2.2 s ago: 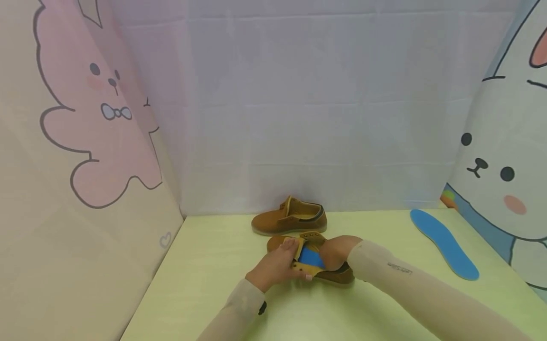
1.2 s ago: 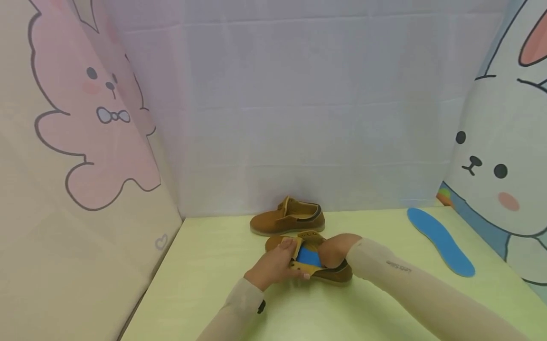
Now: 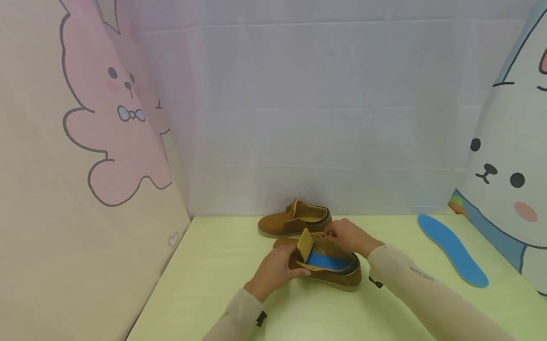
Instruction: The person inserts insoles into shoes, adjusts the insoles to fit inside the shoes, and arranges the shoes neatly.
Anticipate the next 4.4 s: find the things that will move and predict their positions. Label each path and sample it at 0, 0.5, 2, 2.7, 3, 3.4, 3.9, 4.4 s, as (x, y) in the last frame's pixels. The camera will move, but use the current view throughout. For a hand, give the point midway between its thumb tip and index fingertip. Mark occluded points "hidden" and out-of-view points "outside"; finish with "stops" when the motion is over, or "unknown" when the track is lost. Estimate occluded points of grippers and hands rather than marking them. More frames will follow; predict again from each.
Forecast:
brown leather shoe: (318, 267) (317, 266) (317, 265) (315, 264) (316, 263) (308, 259) (297, 259) (296, 259)
left hand: (305, 259) (308, 259) (307, 258) (304, 258) (302, 259) (296, 259) (285, 260) (280, 257)
right hand: (325, 240) (325, 238) (323, 250) (330, 256) (330, 264) (323, 254) (311, 253) (312, 241)

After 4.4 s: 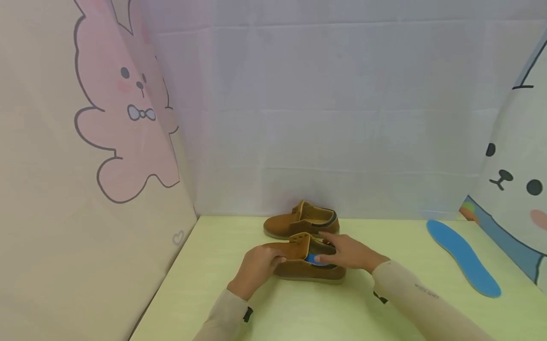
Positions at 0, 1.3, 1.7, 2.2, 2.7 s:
brown leather shoe: (301, 222) (301, 223) (302, 223) (315, 224) hidden
left hand: (285, 259) (259, 245) (260, 249) (261, 251) unknown
right hand: (317, 244) (314, 221) (313, 224) (326, 223) unknown

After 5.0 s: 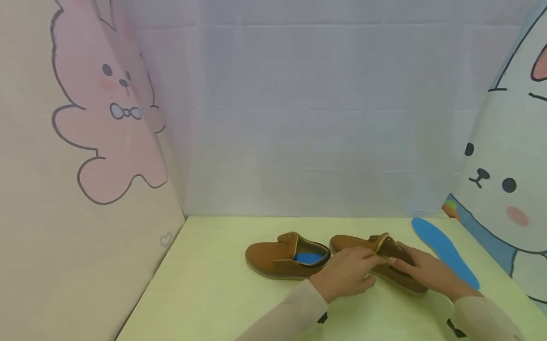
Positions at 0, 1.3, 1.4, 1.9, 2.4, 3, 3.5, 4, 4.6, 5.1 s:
left hand: (380, 268) (378, 270) (377, 275) (377, 285) (376, 288) (377, 289) (384, 263) (395, 245) (376, 239) (362, 245)

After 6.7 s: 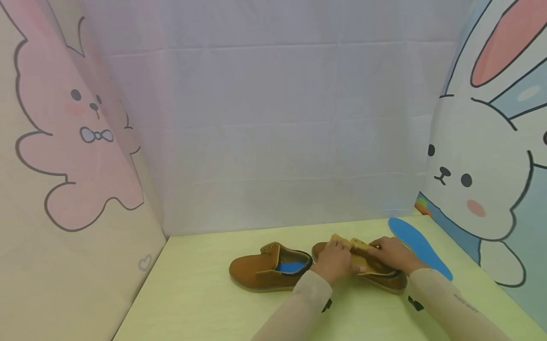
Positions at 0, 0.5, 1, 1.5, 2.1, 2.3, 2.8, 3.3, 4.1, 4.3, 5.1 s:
right hand: (366, 250) (366, 250) (365, 251) (368, 243) (375, 224) (383, 218) (400, 222) (408, 237) (410, 246) stops

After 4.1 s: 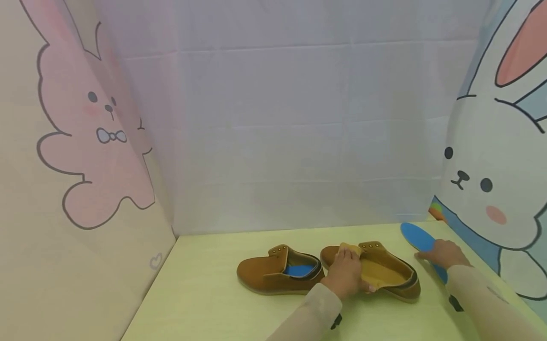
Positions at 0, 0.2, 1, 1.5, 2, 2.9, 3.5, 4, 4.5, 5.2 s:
blue insole: (433, 254) (432, 253) (432, 252) (433, 252) (429, 249) (422, 238) (412, 234) (410, 234) (410, 246) (405, 255)
right hand: (424, 252) (424, 250) (427, 251) (429, 252) (427, 249) (419, 240) (411, 236) (412, 238) (413, 248) (408, 259)

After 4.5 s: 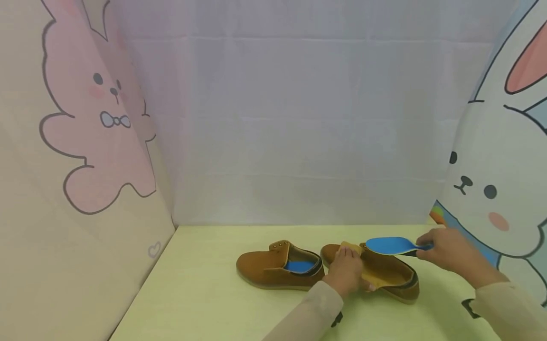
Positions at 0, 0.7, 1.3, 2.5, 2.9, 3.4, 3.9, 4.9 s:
blue insole: (415, 248) (409, 257) (399, 262) (382, 261) (376, 261) (373, 261) (369, 261) (367, 261)
right hand: (416, 250) (411, 261) (400, 268) (383, 269) (377, 267) (377, 267) (373, 268) (365, 268)

